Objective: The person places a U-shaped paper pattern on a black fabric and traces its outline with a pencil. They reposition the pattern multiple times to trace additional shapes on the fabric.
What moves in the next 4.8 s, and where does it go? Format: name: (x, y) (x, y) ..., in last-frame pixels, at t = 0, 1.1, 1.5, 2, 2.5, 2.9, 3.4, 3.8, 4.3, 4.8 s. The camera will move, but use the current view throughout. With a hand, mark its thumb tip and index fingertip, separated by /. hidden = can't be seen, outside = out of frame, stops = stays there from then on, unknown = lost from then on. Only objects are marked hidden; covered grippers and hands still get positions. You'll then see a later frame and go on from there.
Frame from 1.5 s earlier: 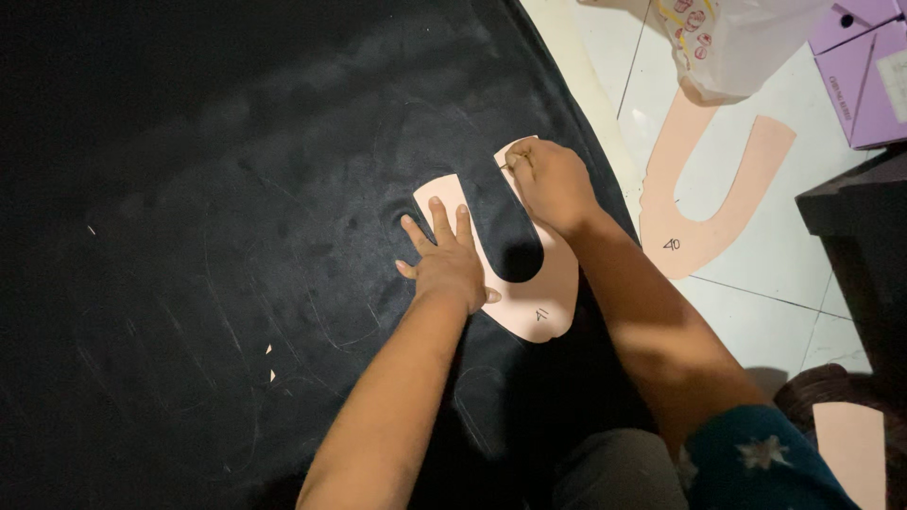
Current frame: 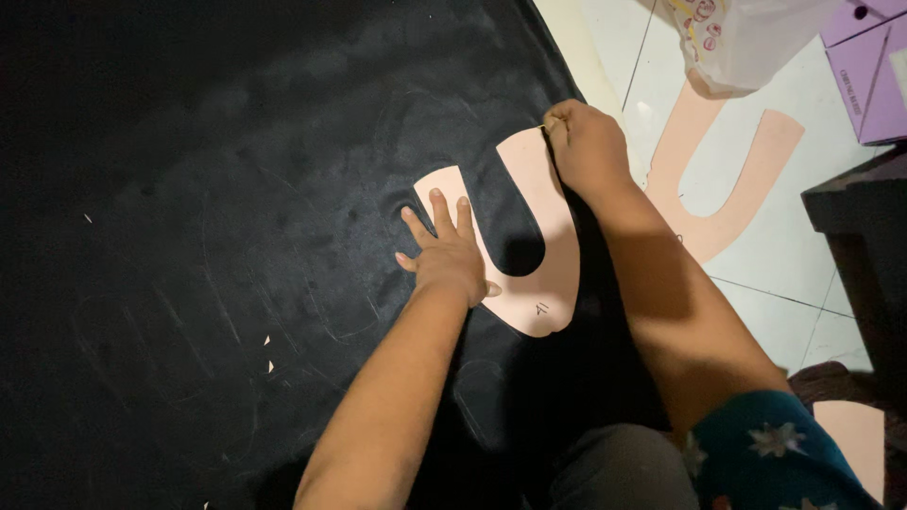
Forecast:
thin yellow tracing pen: (547, 126) hidden hidden (553, 133) hidden hidden hidden (589, 319) (568, 337) (567, 337)
left hand: (500, 290)/(461, 199) (499, 293)/(461, 200) (500, 293)/(461, 200) (499, 293)/(460, 200) (503, 296)/(463, 201) (506, 298)/(464, 202) (506, 301)/(465, 202) (506, 303)/(464, 206) (507, 307)/(461, 207) (536, 330)/(475, 236)
right hand: (550, 114)/(547, 115) (563, 159)/(561, 163) (567, 174)/(568, 175) (556, 134)/(551, 130) (591, 244)/(586, 241) (585, 300)/(584, 295) (594, 309)/(586, 303) (597, 322)/(585, 321) (581, 338)/(568, 331) (577, 343)/(572, 333)

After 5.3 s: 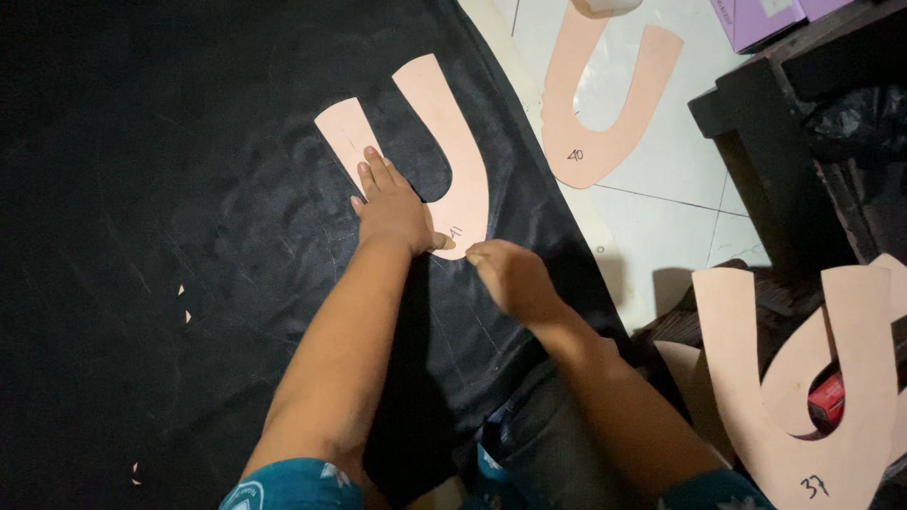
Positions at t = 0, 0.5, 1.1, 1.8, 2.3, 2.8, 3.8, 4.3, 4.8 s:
left hand: (453, 251)/(377, 157) (452, 250)/(378, 157) (450, 249)/(378, 157) (435, 240)/(380, 156) (407, 222)/(385, 158) (403, 224)/(384, 159) (395, 204)/(388, 165) (470, 234)/(454, 210) (471, 234)/(455, 206)
right hand: (482, 258)/(478, 254) (476, 259)/(472, 250) (477, 261)/(471, 254) (458, 260)/(451, 260) (443, 264)/(438, 265) (446, 261)/(448, 267) (472, 249)/(475, 250) (396, 223)/(395, 227) (375, 212)/(375, 213)

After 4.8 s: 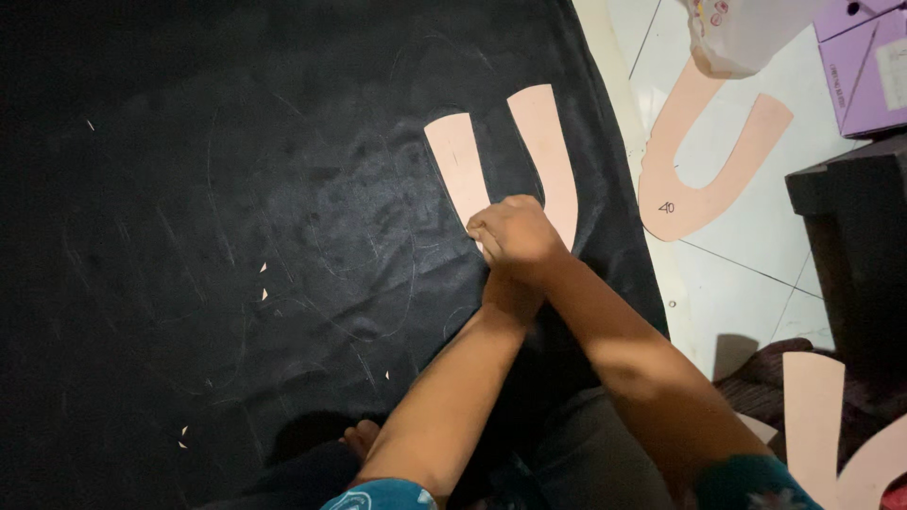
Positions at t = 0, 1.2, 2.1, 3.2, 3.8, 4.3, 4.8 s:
pink U-shaped paper pattern marked 41: (536, 234) (536, 234) (536, 234) (460, 370) (382, 418) (373, 418) (374, 417)
thin yellow tracing pen: hidden hidden hidden (508, 361) (659, 317) (615, 310) (604, 313)
left hand: (546, 265)/(534, 234) (545, 268)/(527, 224) (556, 261)/(553, 236) (403, 298)/(395, 304) (288, 398)/(300, 379) (305, 411)/(312, 399) (319, 412)/(311, 404)
right hand: (473, 231)/(469, 231) (439, 151)/(442, 162) (472, 216)/(472, 222) (484, 382)/(482, 366) (654, 316)/(621, 302) (633, 272)/(586, 295) (577, 309)/(572, 298)

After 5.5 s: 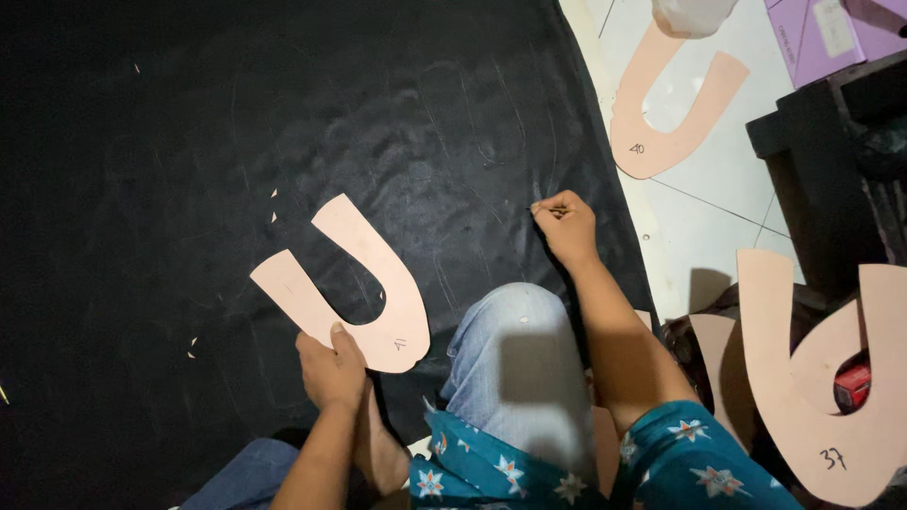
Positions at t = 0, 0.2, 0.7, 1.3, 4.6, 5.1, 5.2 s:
thin yellow tracing pen: (554, 211) (554, 209) (553, 213) (556, 210) (450, 9) stops
right hand: (532, 201)/(538, 202) (534, 201)/(538, 203) (530, 205)/(537, 209) (535, 200)/(540, 204) (429, 9)/(434, 12) stops

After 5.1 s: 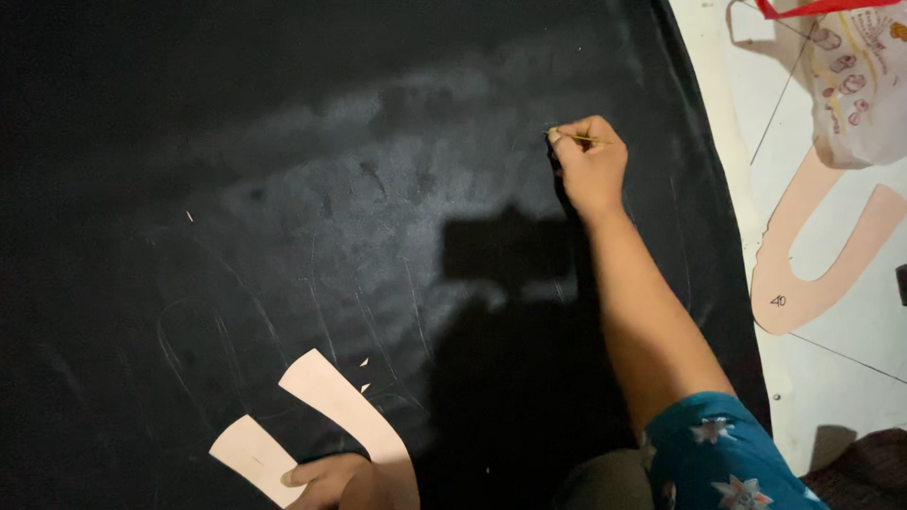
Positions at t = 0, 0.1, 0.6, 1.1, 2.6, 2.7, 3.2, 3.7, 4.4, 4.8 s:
pink U-shaped paper pattern marked 41: hidden hidden (371, 476) (417, 472) (479, 442) (479, 452) (462, 440) (457, 422) (465, 432) (469, 456)
thin yellow tracing pen: (578, 137) (585, 141) (549, 361) (508, 443) (528, 414) (535, 425) (513, 421) (505, 404) (518, 413) (521, 431)
right hand: (555, 134)/(562, 142) (557, 132)/(564, 140) (544, 364)/(511, 360) (491, 470)/(495, 435) (504, 428)/(507, 400) (507, 444)/(509, 406) (492, 444)/(491, 408) (485, 432)/(488, 390) (497, 438)/(495, 402) (505, 457)/(499, 424)

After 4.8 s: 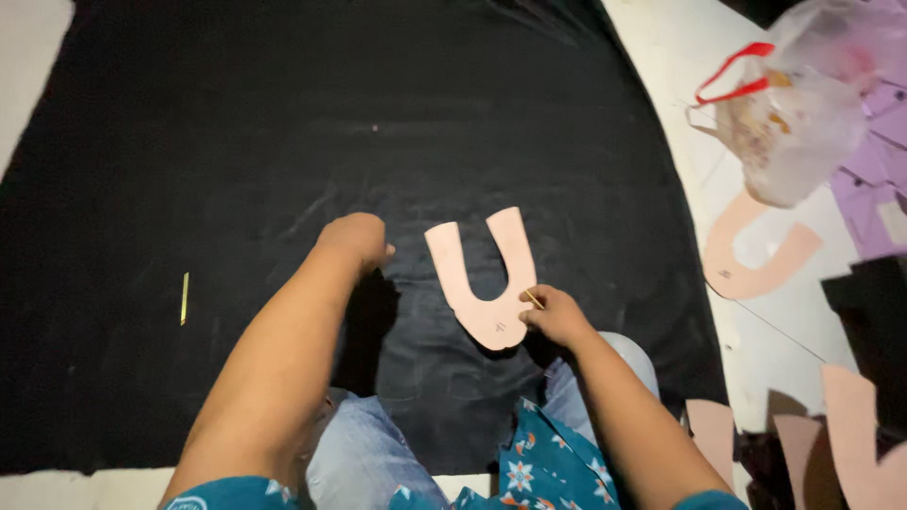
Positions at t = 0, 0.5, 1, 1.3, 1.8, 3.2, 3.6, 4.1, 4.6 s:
pink U-shaped paper pattern marked 41: (493, 313) (500, 316) (506, 317) (510, 319) (510, 319) (482, 318) (486, 317) (489, 315) (514, 293)
thin yellow tracing pen: (534, 299) (541, 302) (548, 303) (551, 305) (552, 305) (517, 304) (520, 303) (524, 301) (555, 291)
left hand: (391, 251)/(380, 224) (476, 254)/(475, 232) (512, 265)/(533, 230) (505, 261)/(528, 222) (491, 258)/(512, 218) (358, 275)/(356, 257) (356, 278)/(356, 262) (169, 319)/(157, 318) (307, 307)/(283, 302)
right hand: (519, 314)/(519, 297) (525, 317)/(526, 297) (532, 318)/(534, 298) (536, 320)/(537, 300) (536, 320)/(537, 301) (499, 320)/(503, 305) (503, 318)/(506, 304) (513, 316)/(513, 301) (545, 298)/(551, 290)

